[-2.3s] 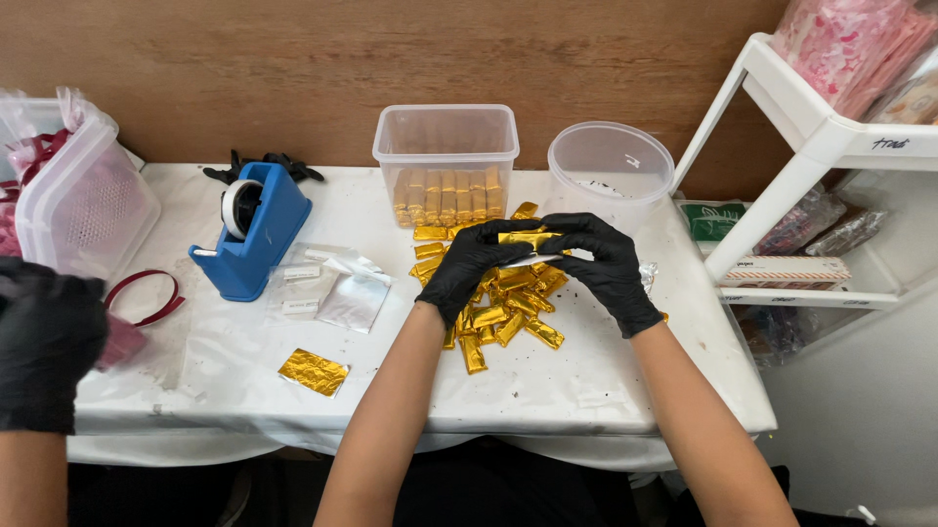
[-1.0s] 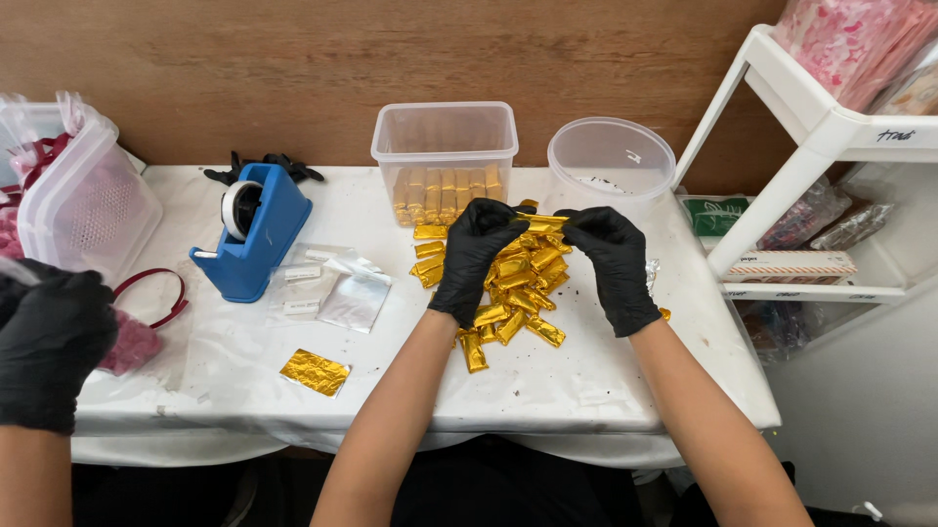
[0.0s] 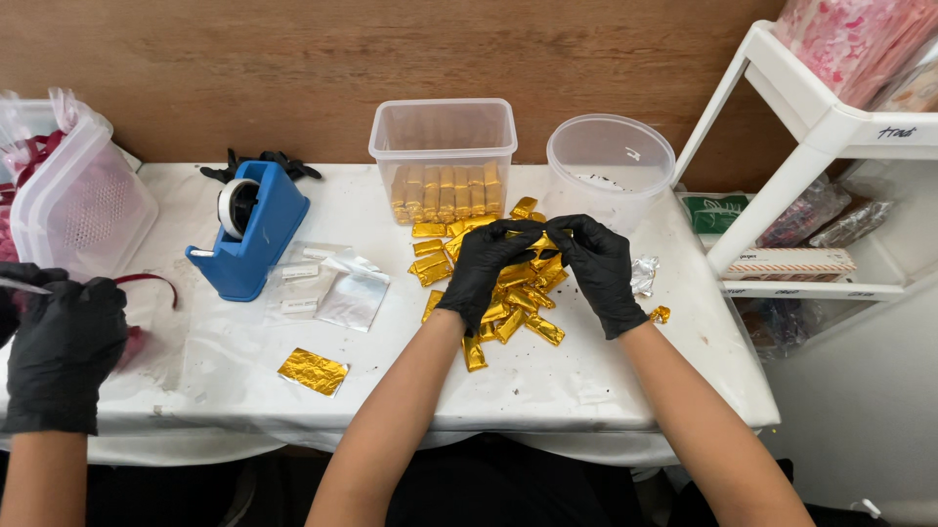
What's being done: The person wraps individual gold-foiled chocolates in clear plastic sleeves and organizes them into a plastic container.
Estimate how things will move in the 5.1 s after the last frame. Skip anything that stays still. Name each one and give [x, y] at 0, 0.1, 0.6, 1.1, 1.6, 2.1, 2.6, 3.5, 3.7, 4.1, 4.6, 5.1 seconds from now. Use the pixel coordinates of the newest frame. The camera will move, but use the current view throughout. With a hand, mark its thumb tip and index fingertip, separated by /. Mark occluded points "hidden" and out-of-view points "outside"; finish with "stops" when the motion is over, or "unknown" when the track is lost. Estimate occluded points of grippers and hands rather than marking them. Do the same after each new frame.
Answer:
left hand: [543, 235]/[535, 224] [539, 229]/[532, 222] [536, 226]/[530, 222] [542, 231]/[539, 228] [544, 232]/[541, 232] [536, 221]/[543, 231] [525, 220]/[545, 224] [523, 217]/[541, 216] [550, 232]/[538, 231] [547, 233]/[531, 239] [549, 232]/[531, 239] [537, 227]/[525, 237]
right hand: [546, 232]/[551, 224] [553, 226]/[554, 222] [577, 227]/[569, 213] [573, 225]/[566, 224] [575, 225]/[581, 218] [572, 224]/[574, 223] [571, 222]/[571, 226] [566, 230]/[565, 235] [567, 230]/[567, 232] [566, 234]/[570, 227] [571, 228]/[564, 235] [557, 245]/[571, 210]

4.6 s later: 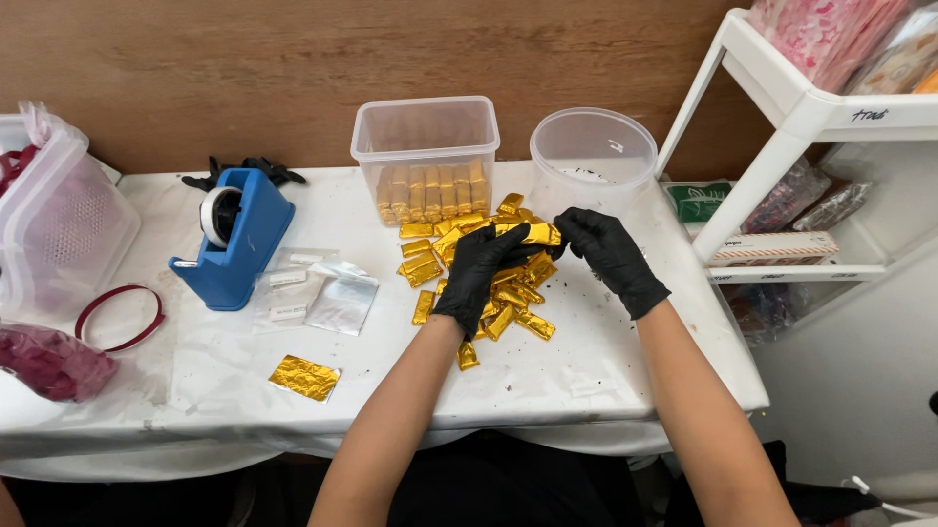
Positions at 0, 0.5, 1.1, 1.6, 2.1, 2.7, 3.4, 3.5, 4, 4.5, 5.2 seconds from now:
right hand: [559, 221]/[553, 229] [547, 239]/[559, 203] [548, 237]/[552, 231] [547, 240]/[550, 233] [546, 238]/[551, 243] [551, 238]/[554, 238] [554, 225]/[552, 242] [547, 226]/[547, 246] [548, 224]/[560, 235] [536, 230]/[558, 225] [594, 198]/[585, 214]

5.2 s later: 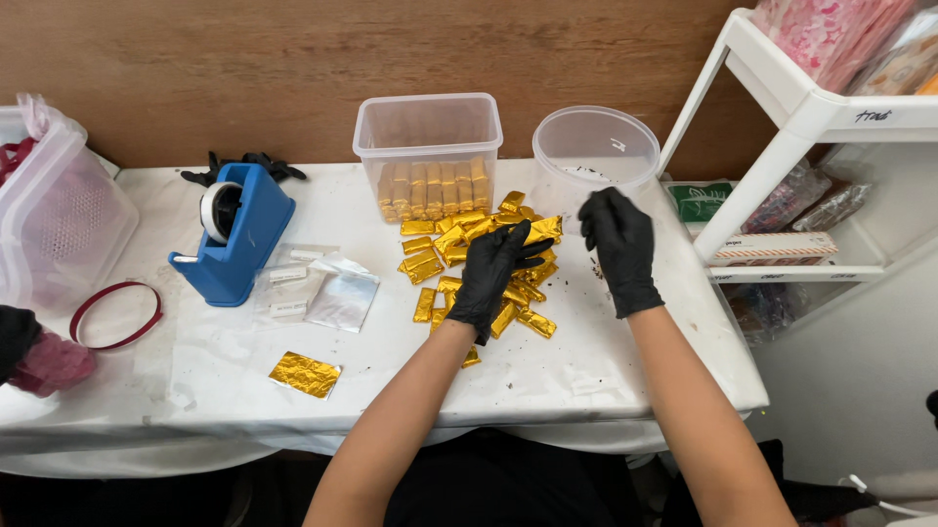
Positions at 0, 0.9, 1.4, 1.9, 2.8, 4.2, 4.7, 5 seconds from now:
gold-wrapped chocolate bar: [541, 230] [524, 216] [522, 220] [523, 212] [534, 220] stops
left hand: [533, 223]/[537, 230] [506, 210]/[514, 214] [507, 209]/[512, 217] [508, 201]/[515, 204] [522, 211]/[515, 198] [519, 214]/[515, 201] [523, 233]/[524, 220] [521, 218]/[513, 174]
right hand: [596, 197]/[586, 213] [527, 225]/[543, 198] [535, 229]/[537, 201] [552, 213]/[551, 196] [545, 211]/[553, 204] [545, 216]/[547, 210] [545, 221]/[546, 216] [547, 215]/[550, 208]

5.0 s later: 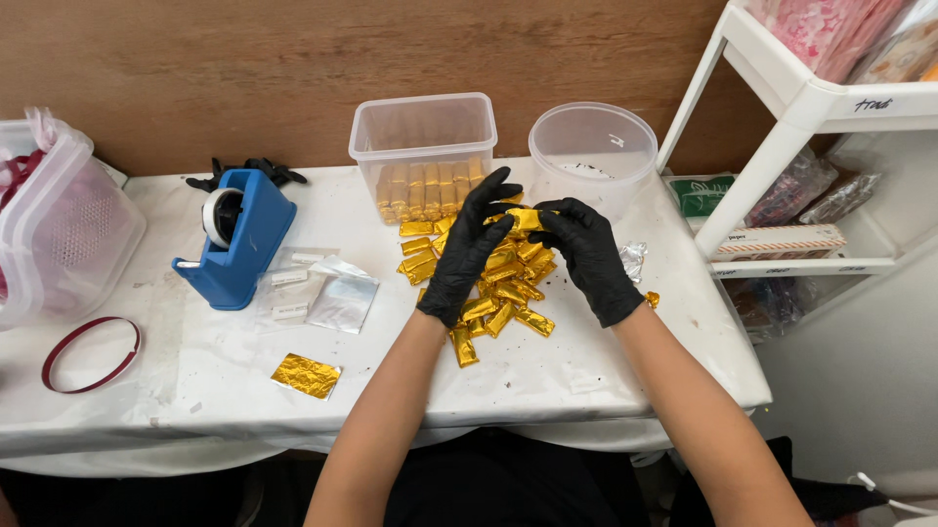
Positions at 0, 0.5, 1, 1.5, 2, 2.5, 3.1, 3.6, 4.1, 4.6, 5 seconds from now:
gold-wrapped chocolate bar: [525, 220] [525, 221] [526, 224] [530, 225] [531, 224] [534, 222] [526, 230] [508, 223] [518, 229] [513, 237] [511, 236]
left hand: [512, 216]/[504, 173] [522, 205]/[532, 185] [503, 207]/[518, 182] [519, 208]/[519, 184] [516, 203]/[499, 171] [549, 244]/[519, 187] [501, 201]/[506, 190] [509, 220]/[494, 188] [526, 219]/[508, 192] [533, 255]/[526, 220] [531, 243]/[522, 217]
right hand: [541, 213]/[544, 205] [530, 213]/[537, 203] [519, 225]/[525, 208] [524, 224]/[530, 210] [523, 224]/[529, 213] [526, 225]/[531, 213] [529, 237]/[526, 212] [526, 244]/[536, 188] [529, 225]/[531, 218] stops

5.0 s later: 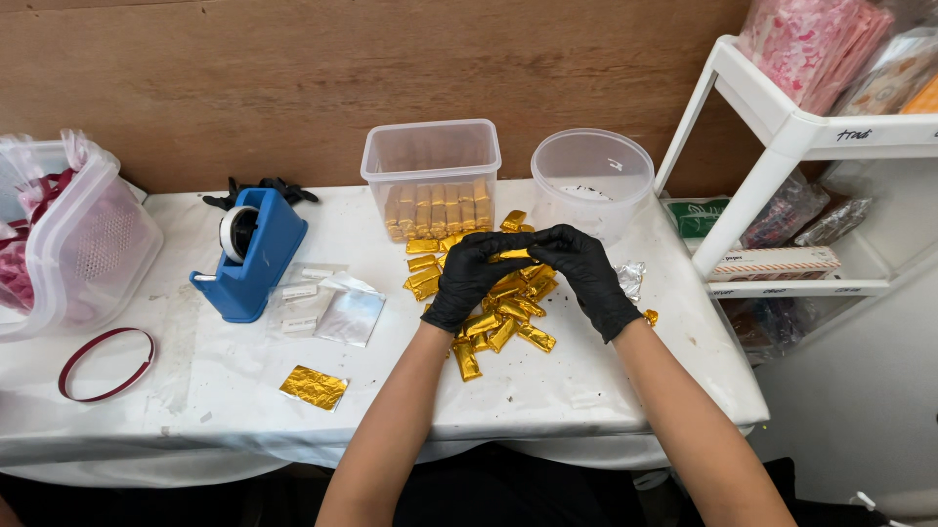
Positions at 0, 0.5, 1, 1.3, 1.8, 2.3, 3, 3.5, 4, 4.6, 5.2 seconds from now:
left hand: [534, 261]/[526, 237] [536, 262]/[532, 234] [534, 262]/[528, 238] [530, 262]/[527, 241] [532, 260]/[523, 238] [529, 257]/[520, 233] [416, 214]/[436, 177] [384, 203]/[417, 182] [420, 201]/[407, 185] [326, 321]/[314, 308] [335, 337]/[303, 306]
right hand: [529, 248]/[532, 234] [520, 253]/[526, 234] [521, 254]/[529, 237] [522, 252]/[530, 236] [525, 253]/[532, 236] [524, 253]/[531, 232] [520, 253]/[522, 237] [522, 257]/[519, 243] [492, 269]/[490, 245] [343, 339]/[348, 315] [345, 315]/[364, 293]

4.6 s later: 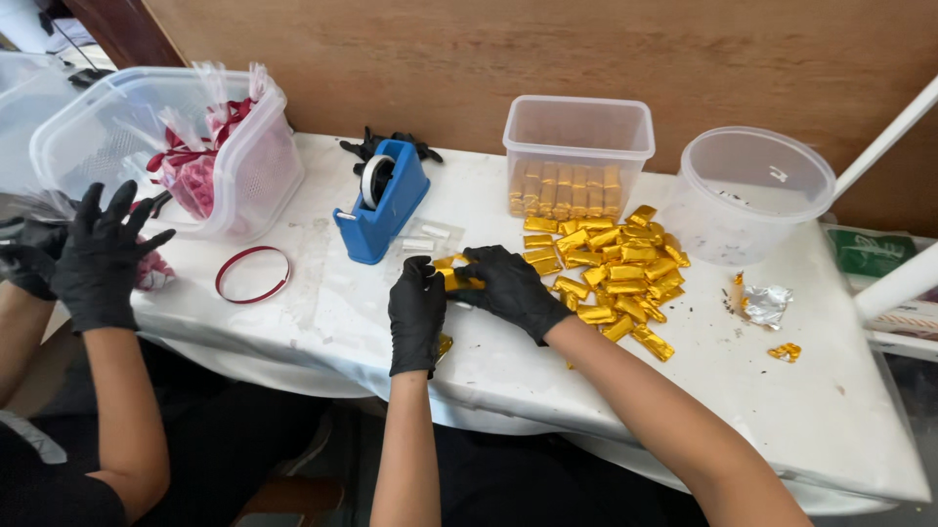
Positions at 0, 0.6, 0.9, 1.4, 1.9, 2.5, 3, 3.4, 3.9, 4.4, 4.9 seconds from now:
stack of gold and silver foil sheets: [456, 275] [461, 284] [454, 278] [422, 262] stops
crinkled gold foil wrapper: [443, 344] [443, 344] [443, 344] [443, 344] [425, 340] [755, 294] [747, 284] [760, 320] [821, 319] stops
crumpled silver foil scrap: [764, 303] [764, 303] [764, 303] [764, 303] [764, 303] [747, 307] [731, 310] [767, 324] [828, 347] stops
round clear plastic tub: [747, 195] [747, 195] [747, 195] [747, 195] [747, 195] [747, 195] [747, 195] [747, 195] [747, 195] [758, 188] [773, 185]
left hand: [438, 276]/[429, 262] [444, 293]/[420, 258] [440, 279]/[413, 247] [419, 297]/[391, 270] [428, 343]/[406, 300] [656, 289]/[648, 250] [609, 267]/[606, 243] [604, 268]/[601, 244] [584, 262]/[573, 228] [710, 281]/[693, 230] [687, 239]/[679, 222]
right hand: [455, 297]/[460, 274] [457, 275]/[476, 256] [454, 269]/[473, 259] [426, 259]/[431, 226] [454, 339]/[459, 319] [746, 279]/[744, 269] [718, 314]/[736, 285] [750, 326]/[740, 311] [797, 244]/[786, 223] [741, 225]/[754, 207] [694, 230]/[695, 215]

